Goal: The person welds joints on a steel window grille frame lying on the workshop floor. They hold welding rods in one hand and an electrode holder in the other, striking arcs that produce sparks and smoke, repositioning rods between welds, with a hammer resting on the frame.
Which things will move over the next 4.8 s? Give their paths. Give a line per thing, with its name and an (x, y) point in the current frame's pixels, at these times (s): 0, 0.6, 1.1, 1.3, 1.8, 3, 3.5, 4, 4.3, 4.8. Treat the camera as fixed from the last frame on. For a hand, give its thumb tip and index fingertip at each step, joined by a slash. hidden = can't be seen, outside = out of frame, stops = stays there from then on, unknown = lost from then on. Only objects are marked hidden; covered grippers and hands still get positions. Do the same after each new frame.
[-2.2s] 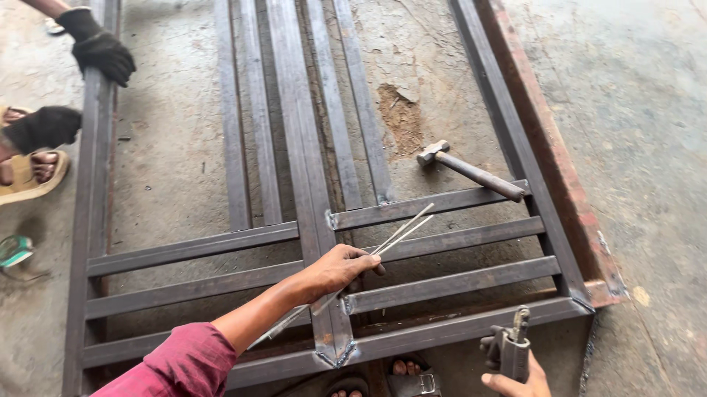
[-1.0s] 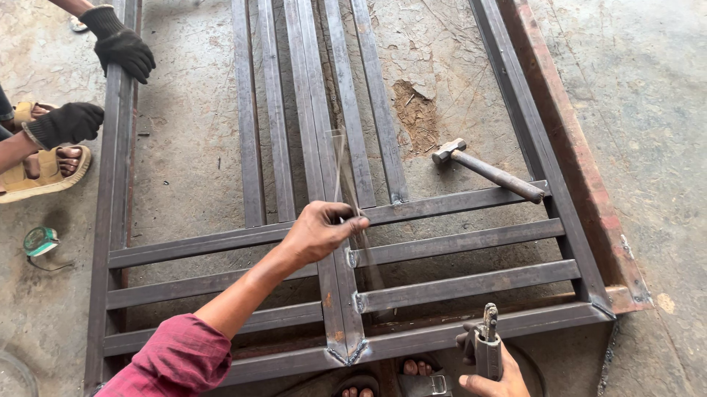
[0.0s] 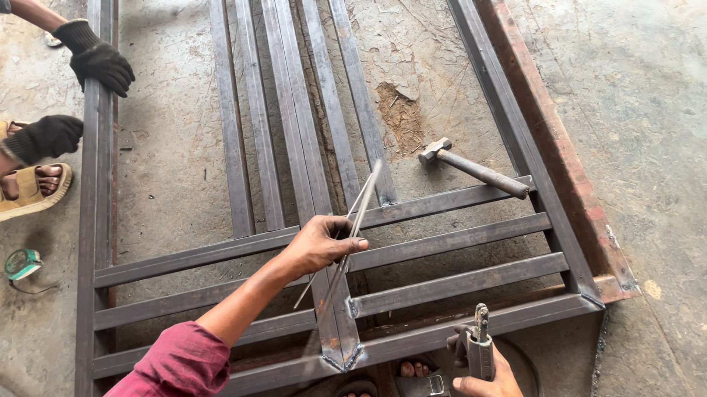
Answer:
bunch of thin welding rods: (345, 235) (331, 220) (332, 255) (336, 263) (344, 272) (339, 220) (328, 225) (333, 222) (327, 230) (327, 231)
single welding rod: hidden (329, 217) (354, 249) (358, 258) (362, 268) (670, 387) (638, 376) outside (671, 391) (666, 382)
black electrode holder: (479, 351) (481, 349) (483, 349) (488, 352) (491, 352) outside outside outside outside outside
left hand: (366, 245)/(353, 248) (351, 219)/(348, 220) (350, 241)/(351, 252) (353, 249)/(356, 259) (361, 262)/(358, 271) (332, 242)/(349, 203) (329, 240)/(335, 208) (337, 237)/(336, 211) stops
right hand: (460, 381)/(457, 325) (454, 378)/(459, 324) (464, 373)/(455, 323) (470, 373)/(458, 327) (469, 367)/(463, 332) outside outside outside outside outside

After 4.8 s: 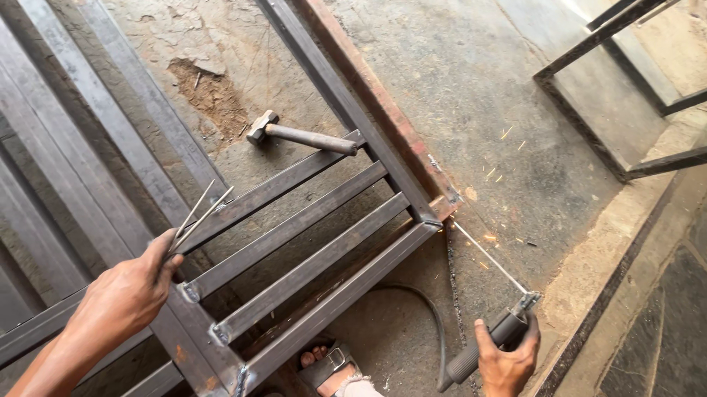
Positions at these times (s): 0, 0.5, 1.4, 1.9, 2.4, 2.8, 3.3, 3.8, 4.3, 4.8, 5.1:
bunch of thin welding rods: (164, 256) (162, 257) (15, 297) outside outside outside stops
single welding rod: (490, 258) (498, 264) (414, 238) (373, 225) (366, 229) (363, 230) (372, 223) (361, 226) stops
black electrode holder: (494, 336) (499, 339) (468, 291) (453, 267) (444, 277) (442, 280) (454, 276) (439, 281) stops
left hand: (178, 260)/(169, 231) (178, 259)/(172, 229) (40, 276)/(27, 288) (89, 379)/outside (88, 384)/outside (85, 384)/outside stops

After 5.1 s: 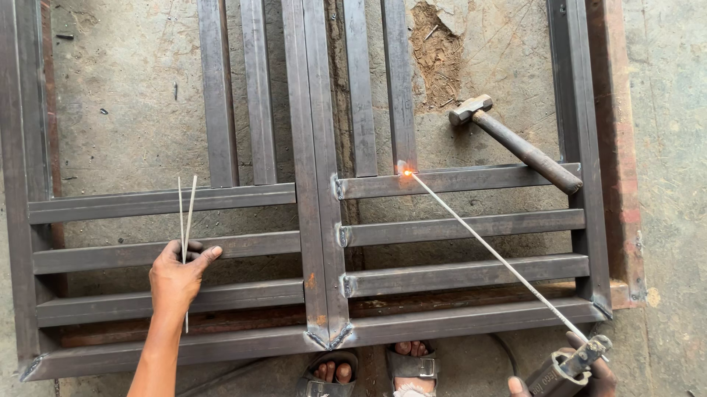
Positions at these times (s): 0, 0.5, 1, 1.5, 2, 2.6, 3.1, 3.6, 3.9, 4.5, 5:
single welding rod: (502, 259) (502, 259) (502, 259) (501, 258) (504, 260) (502, 260) (504, 260) (502, 258) (525, 253) (505, 258) (518, 258)
black electrode holder: (561, 372) (561, 371) (562, 373) (560, 372) (564, 375) (559, 373) (563, 376) (560, 373) (581, 377) (562, 375) (574, 378)
right hand: (517, 374)/(581, 346) (518, 371)/(581, 349) (517, 373)/(578, 348) (516, 373)/(578, 348) (518, 373)/(583, 349) (514, 371)/(578, 348) (519, 372)/(583, 350) (517, 371)/(579, 349) (527, 372)/(595, 349) (519, 373)/(583, 350) (524, 376)/(588, 356)

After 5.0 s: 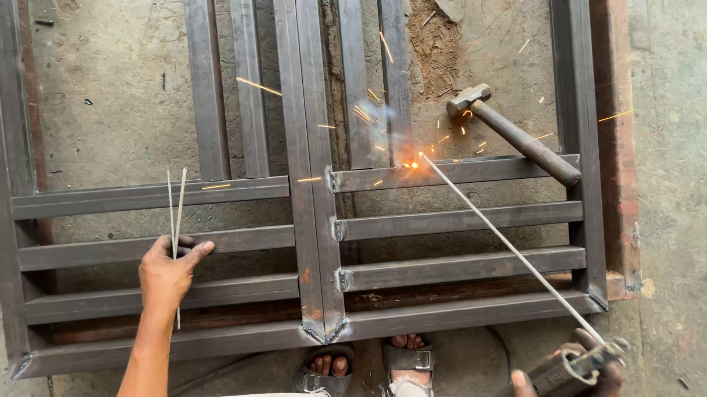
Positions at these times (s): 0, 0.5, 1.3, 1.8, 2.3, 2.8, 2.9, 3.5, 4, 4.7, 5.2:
single welding rod: (515, 250) (502, 250) (506, 248) (502, 249) (517, 250) (501, 249) (500, 249) (504, 246) (473, 237) (461, 234) (475, 233)
black electrode holder: (569, 368) (558, 365) (561, 366) (558, 363) (572, 368) (556, 361) (554, 361) (559, 361) (538, 337) (528, 330) (544, 337)
right hand: (519, 367)/(583, 347) (514, 364)/(581, 342) (517, 363)/(584, 339) (511, 363)/(575, 335) (520, 365)/(586, 343) (511, 362)/(574, 332) (511, 362)/(574, 333) (515, 362)/(578, 337) (498, 344)/(557, 314) (489, 338)/(541, 306) (492, 341)/(546, 309)

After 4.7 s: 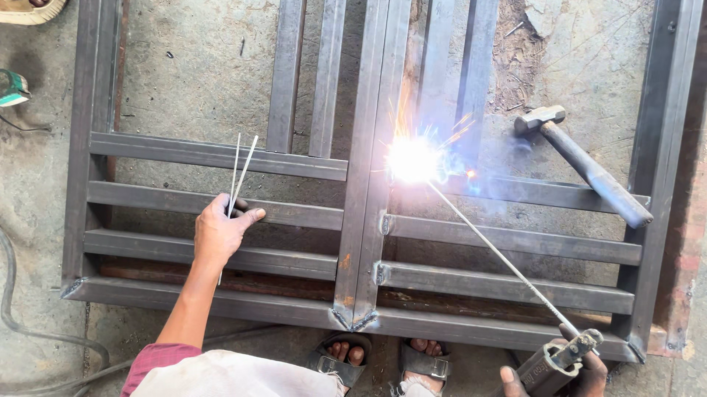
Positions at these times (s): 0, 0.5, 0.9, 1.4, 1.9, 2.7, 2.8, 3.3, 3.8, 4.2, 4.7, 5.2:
single welding rod: (499, 254) (514, 256) (502, 256) (515, 264) (517, 263) (525, 261) (517, 262) (512, 262) (515, 261) (511, 260) (521, 256) (510, 257)
black electrode holder: (553, 365) (570, 376) (556, 370) (559, 373) (568, 381) (573, 381) (568, 379) (563, 377) (564, 377) (560, 375) (571, 378) (558, 371)
right hand: (509, 363)/(572, 344) (512, 367)/(577, 348) (511, 366)/(575, 347) (510, 367)/(574, 348) (515, 374)/(584, 358) (519, 373)/(590, 355) (517, 372)/(589, 355) (516, 370)/(586, 352) (516, 370)/(586, 352) (514, 369)/(582, 349) (517, 367)/(585, 347) (514, 366)/(578, 343)

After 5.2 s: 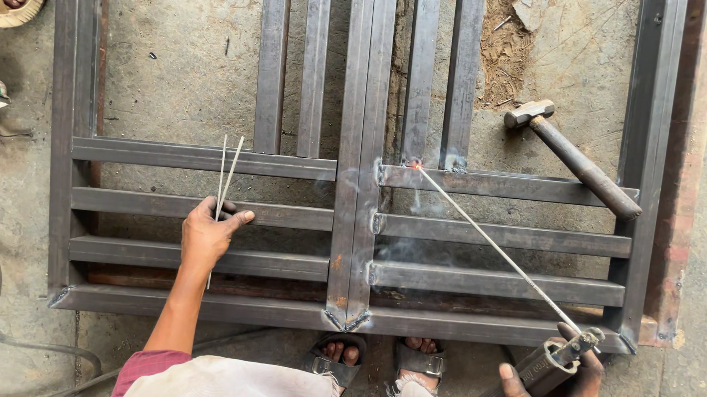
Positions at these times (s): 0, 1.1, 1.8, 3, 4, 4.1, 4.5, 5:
black electrode holder: (551, 364) (550, 363) (553, 365) (537, 356) (543, 362) (553, 361) (541, 359) (538, 354)
right hand: (508, 361)/(571, 336) (507, 359)/(569, 335) (510, 360)/(577, 340) (501, 358)/(558, 327) (502, 358)/(564, 330) (505, 357)/(568, 332) (501, 357)/(563, 333) (497, 357)/(554, 322)

